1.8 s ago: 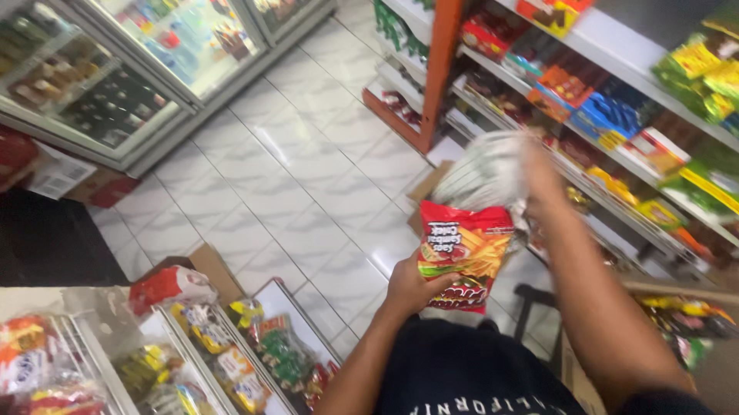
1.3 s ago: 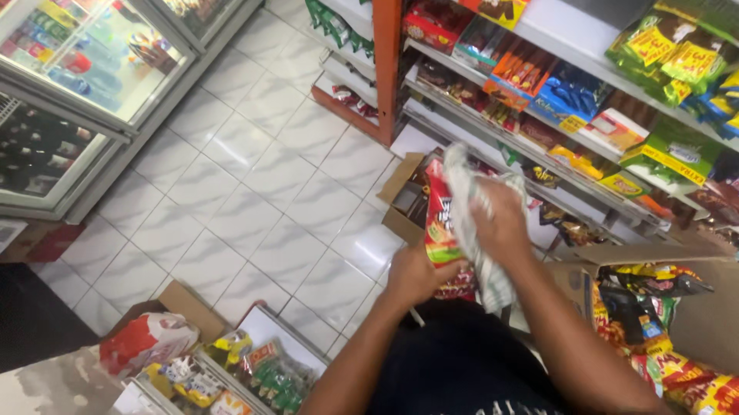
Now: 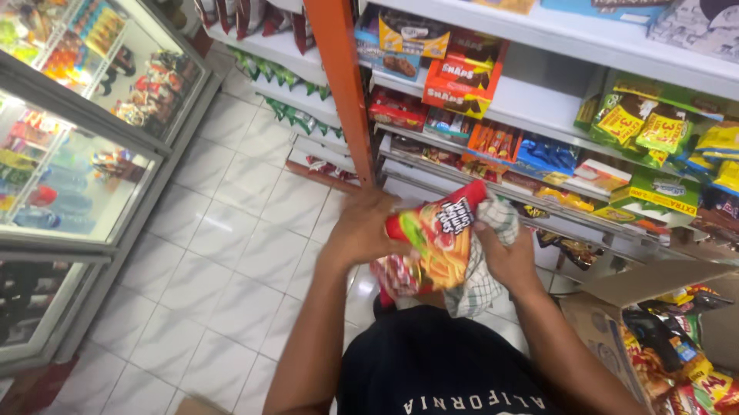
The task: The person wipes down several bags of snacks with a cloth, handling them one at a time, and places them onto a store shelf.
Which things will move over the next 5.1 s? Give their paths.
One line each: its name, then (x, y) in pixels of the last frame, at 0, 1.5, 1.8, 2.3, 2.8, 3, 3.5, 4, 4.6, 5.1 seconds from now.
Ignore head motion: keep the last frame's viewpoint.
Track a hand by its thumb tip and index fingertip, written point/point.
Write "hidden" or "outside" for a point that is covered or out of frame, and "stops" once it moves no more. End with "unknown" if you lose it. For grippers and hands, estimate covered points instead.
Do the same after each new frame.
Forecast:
red French fries snack bag with black sauce label: (433, 242) (421, 249) (486, 274) (538, 299) (580, 286) (663, 337) (563, 273) (613, 296) (574, 290) (543, 280)
white and green checkered cloth: (485, 259) (456, 336) (475, 349) (577, 336) (653, 284) (641, 302) (636, 313) (648, 338) (630, 325) (614, 308)
left hand: (413, 255)/(403, 199) (407, 273)/(400, 237) (460, 297)/(471, 266) (516, 319)/(525, 285) (562, 275)/(581, 288) (577, 281)/(581, 284) (575, 284)/(562, 268) (596, 291)/(588, 305) (527, 265)/(541, 272) (496, 252)/(495, 264)
right hand: (480, 225)/(480, 210) (464, 266)/(458, 264) (507, 320)/(509, 288) (599, 295)/(603, 281) (604, 327)/(634, 308) (599, 361)/(613, 347) (586, 367)/(608, 319) (674, 287)/(661, 273) (638, 296)/(654, 282) (645, 302)/(637, 293)

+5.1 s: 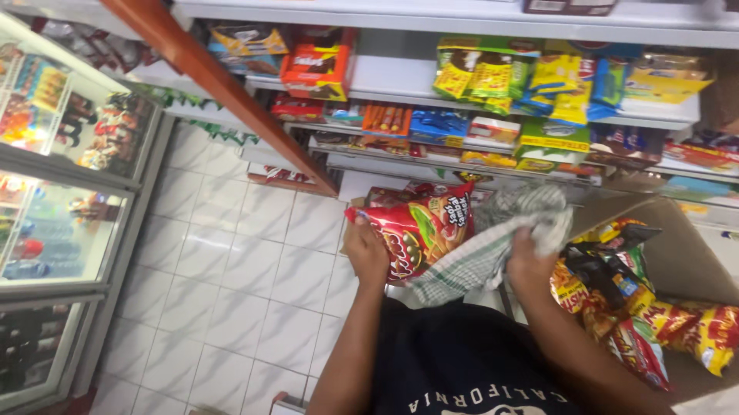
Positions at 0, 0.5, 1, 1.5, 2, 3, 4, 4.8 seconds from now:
red French fries snack bag with black sauce label: (416, 234) (349, 269) (285, 302) (275, 272) (205, 276) (338, 244) (410, 213) (341, 246)
white and green checkered cloth: (499, 242) (387, 269) (314, 288) (345, 270) (271, 247) (398, 231) (452, 185) (380, 235)
left hand: (361, 219)/(373, 230) (364, 256)/(367, 251) (261, 282)/(265, 284) (206, 272)/(224, 280) (175, 284)/(200, 289) (318, 295)/(305, 272) (416, 240)/(397, 233) (295, 280)/(316, 269)
right hand: (521, 229)/(518, 222) (369, 257)/(373, 222) (305, 280)/(300, 265) (340, 257)/(345, 239) (269, 285)/(266, 270) (380, 224)/(384, 199) (437, 207)/(436, 189) (371, 252)/(377, 233)

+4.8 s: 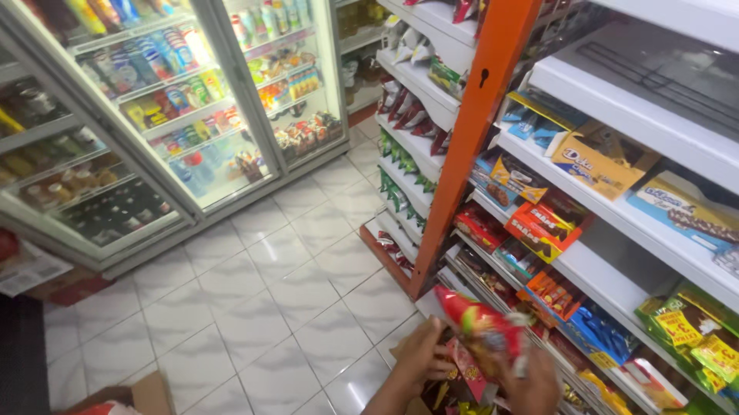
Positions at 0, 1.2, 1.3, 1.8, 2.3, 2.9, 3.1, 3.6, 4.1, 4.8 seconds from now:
red French fries snack bag with black sauce label: (483, 332) (477, 300) (477, 303) (486, 346) (534, 383) outside outside outside outside outside
white and green checkered cloth: (520, 352) (487, 323) (499, 338) (529, 406) outside outside outside outside outside outside
left hand: (435, 325)/(442, 329) (458, 329)/(464, 301) (462, 339)/(471, 319) (491, 347)/(495, 324) (541, 359)/(550, 354) (637, 391)/(636, 408) outside outside outside outside
right hand: (499, 357)/(517, 348) (451, 303)/(464, 287) (460, 303)/(474, 291) (567, 346)/(549, 347) (593, 399)/(567, 383) outside outside outside outside outside

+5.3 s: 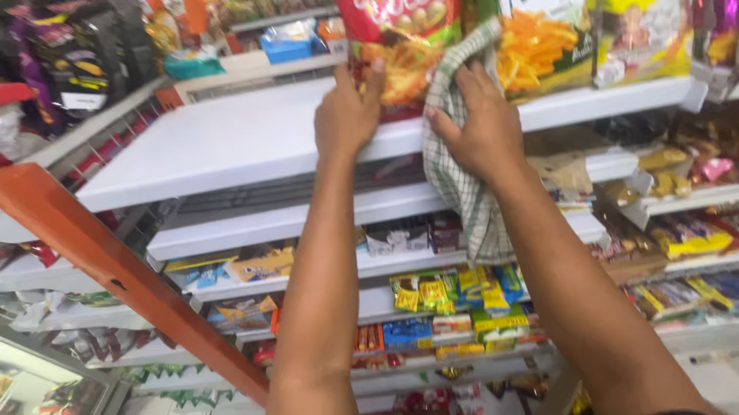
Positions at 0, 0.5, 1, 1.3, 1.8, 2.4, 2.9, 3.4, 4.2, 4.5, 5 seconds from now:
red French fries snack bag with black sauce label: (402, 48) (412, 61) (420, 83) hidden hidden hidden hidden hidden hidden hidden hidden
white and green checkered cloth: (462, 150) (470, 162) (462, 365) outside outside outside outside outside (548, 384) outside outside
left hand: (380, 62)/(355, 67) (366, 43)/(352, 60) (329, 272)/(342, 273) outside outside outside outside outside outside outside outside
right hand: (433, 115)/(460, 67) (449, 118)/(469, 78) (433, 388)/(436, 351) outside outside outside outside outside (551, 406)/(544, 391) outside outside

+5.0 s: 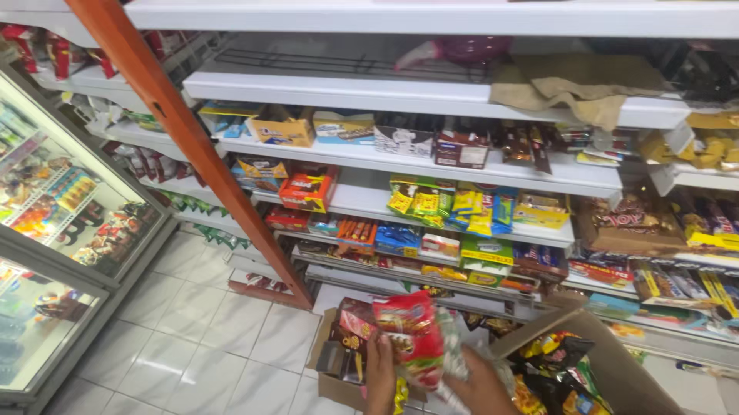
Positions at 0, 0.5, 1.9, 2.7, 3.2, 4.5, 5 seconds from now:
white and green checkered cloth: (453, 346) (339, 348) (406, 336) (537, 365) (501, 330) (368, 304) (390, 309)
red French fries snack bag: (413, 337) (301, 362) (369, 303) (497, 333) (447, 304) hidden (310, 297)
left hand: (390, 341)/(385, 331) (328, 359)/(343, 342) (358, 308)/(347, 291) (460, 335)/(459, 317) (445, 342)/(445, 309) (369, 339)/(365, 326) (342, 324)/(345, 320)
right hand: (444, 369)/(448, 340) (324, 372)/(337, 330) (370, 385)/(397, 330) (531, 335)/(528, 329) (447, 348)/(461, 323) (338, 285)/(355, 272) (407, 241)/(410, 255)

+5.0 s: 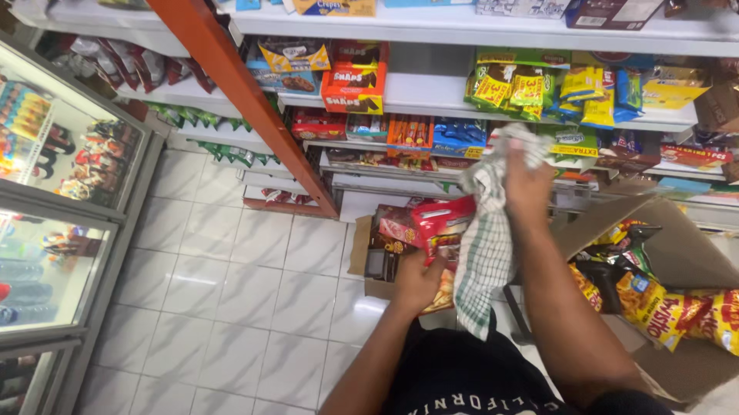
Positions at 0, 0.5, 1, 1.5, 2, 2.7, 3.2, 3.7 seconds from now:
white and green checkered cloth: (491, 231) (486, 233) (501, 240) (469, 243) (496, 239) (504, 226) (512, 297) (580, 257)
red French fries snack bag: (442, 248) (438, 254) (389, 207) (415, 228) (366, 213) (427, 207) (491, 38) outside
left hand: (445, 255)/(444, 250) (441, 257)/(444, 259) (376, 225)/(387, 229) (405, 235)/(416, 238) (327, 231)/(345, 214) (384, 236)/(402, 218) (483, 123)/(435, 52) outside
right hand: (515, 149)/(510, 165) (474, 190)/(472, 179) (481, 229)/(487, 214) (462, 204)/(459, 197) (524, 209)/(517, 202) (491, 215)/(484, 208) (511, 274)/(504, 277) (597, 229)/(587, 223)

